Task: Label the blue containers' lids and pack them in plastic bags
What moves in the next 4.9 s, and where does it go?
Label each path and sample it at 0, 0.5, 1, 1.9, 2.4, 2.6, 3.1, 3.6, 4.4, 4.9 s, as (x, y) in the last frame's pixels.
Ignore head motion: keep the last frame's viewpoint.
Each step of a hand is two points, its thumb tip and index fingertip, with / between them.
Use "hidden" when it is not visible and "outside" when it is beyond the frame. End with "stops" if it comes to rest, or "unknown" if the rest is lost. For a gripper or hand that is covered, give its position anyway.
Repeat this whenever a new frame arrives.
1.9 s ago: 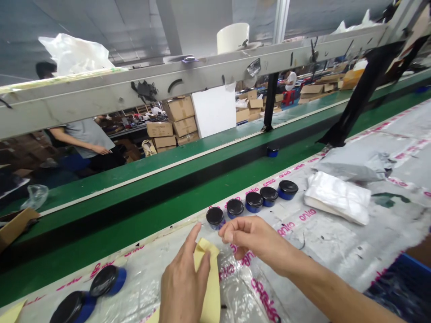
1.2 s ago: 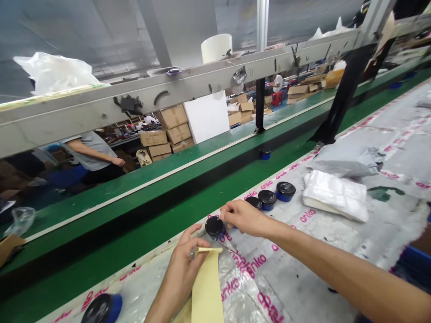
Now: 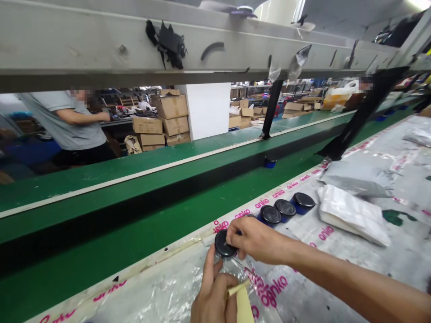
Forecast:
yellow label backing sheet: (243, 303) (244, 308) (245, 309) (244, 309) (239, 309) (239, 305) (254, 318) (252, 321) (243, 311) (253, 314)
left hand: (225, 292)/(237, 293) (227, 291)/(239, 293) (230, 290)/(239, 292) (227, 288)/(239, 293) (230, 279)/(232, 286) (233, 271)/(227, 270) (254, 278)/(245, 284) (251, 281)/(241, 298) (236, 285)/(236, 299) (240, 287)/(245, 290)
right hand: (233, 241)/(230, 247) (233, 240)/(230, 245) (234, 240)/(230, 246) (227, 240)/(228, 235) (230, 230)/(226, 226) (243, 231)/(236, 229) (252, 275)/(243, 278) (253, 277)/(249, 285) (252, 288)/(250, 294) (272, 241)/(270, 246)

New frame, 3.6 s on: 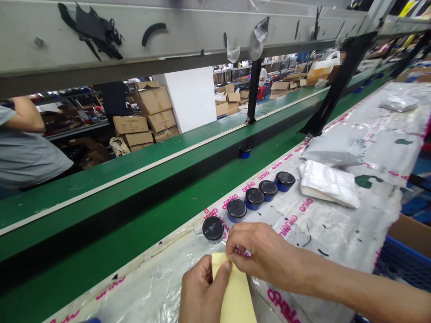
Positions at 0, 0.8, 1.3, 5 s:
yellow label backing sheet: (235, 291) (229, 284) (237, 285) hidden
left hand: (233, 259)/(228, 273) (224, 264)/(225, 275) (226, 265)/(231, 266) unknown
right hand: (235, 255)/(232, 262) (237, 264)/(235, 269) (250, 221)/(249, 226) (235, 205)/(235, 202)

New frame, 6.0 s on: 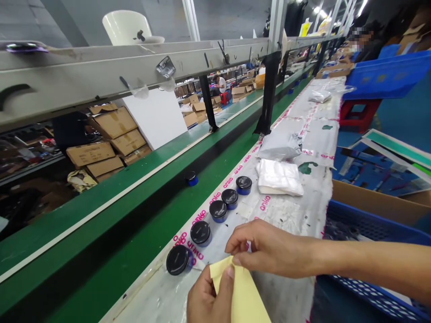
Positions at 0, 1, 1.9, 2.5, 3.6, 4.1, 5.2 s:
yellow label backing sheet: (242, 293) (263, 295) (267, 295) (267, 296) (248, 295) (245, 285) (245, 247)
right hand: (241, 261)/(230, 262) (263, 257)/(255, 264) (265, 256)/(255, 263) (268, 259)/(258, 266) (247, 247)/(246, 252) (239, 224)/(238, 228) (223, 212)/(223, 216)

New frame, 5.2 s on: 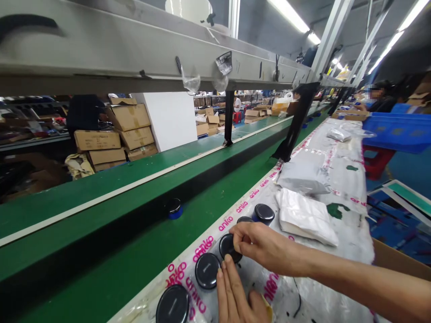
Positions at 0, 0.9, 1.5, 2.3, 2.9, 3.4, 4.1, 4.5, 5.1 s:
yellow label backing sheet: (268, 307) (272, 315) (272, 316) (268, 312) (261, 303) (274, 316) outside outside outside
left hand: (240, 289)/(253, 299) (246, 288)/(255, 302) (247, 290)/(255, 302) (245, 288)/(252, 299) (242, 290)/(249, 299) (268, 278)/(255, 285) (299, 290)/(276, 299) (308, 293)/(287, 307) (286, 280)/(274, 295)
right hand: (243, 247)/(243, 253) (242, 243)/(241, 250) (240, 243)/(239, 249) (233, 246)/(235, 248) (238, 230)/(229, 228) (281, 281)/(266, 270) (302, 288)/(287, 290) (304, 289)/(294, 291) (312, 307)/(285, 283)

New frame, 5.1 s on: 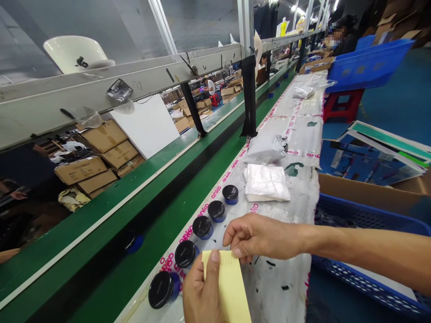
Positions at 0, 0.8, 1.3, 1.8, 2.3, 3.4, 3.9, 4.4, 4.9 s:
yellow label backing sheet: (230, 286) (233, 291) (234, 293) (239, 289) (239, 294) (234, 239) hidden hidden hidden
left hand: (220, 248)/(225, 259) (225, 253)/(228, 272) (225, 254)/(227, 277) (234, 258)/(232, 267) (223, 247)/(223, 238) (222, 239)/(229, 235) (229, 239)/(239, 239) unknown
right hand: (232, 261)/(226, 249) (230, 265)/(231, 259) (234, 264)/(232, 261) (241, 256)/(238, 260) (234, 242)/(231, 249) (222, 205)/(221, 206) (220, 210)/(220, 212) stops

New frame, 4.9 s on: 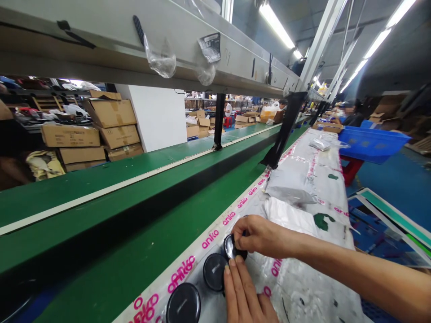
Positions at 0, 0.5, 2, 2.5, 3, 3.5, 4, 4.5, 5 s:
yellow label backing sheet: hidden hidden hidden (263, 303) outside outside outside outside hidden
left hand: (253, 290)/(257, 293) (253, 292)/(256, 294) (254, 288)/(256, 298) (260, 281)/(258, 284) (284, 282)/(264, 289) (291, 282)/(276, 308) (280, 286)/(263, 290) (277, 287)/(274, 291) (265, 263)/(269, 260)
right hand: (243, 246)/(241, 249) (242, 246)/(239, 250) (232, 239)/(235, 234) (261, 236)/(255, 242) (288, 286)/(271, 281) (297, 291)/(285, 296) (292, 290)/(285, 297) (296, 257)/(287, 258) (270, 221)/(266, 223)

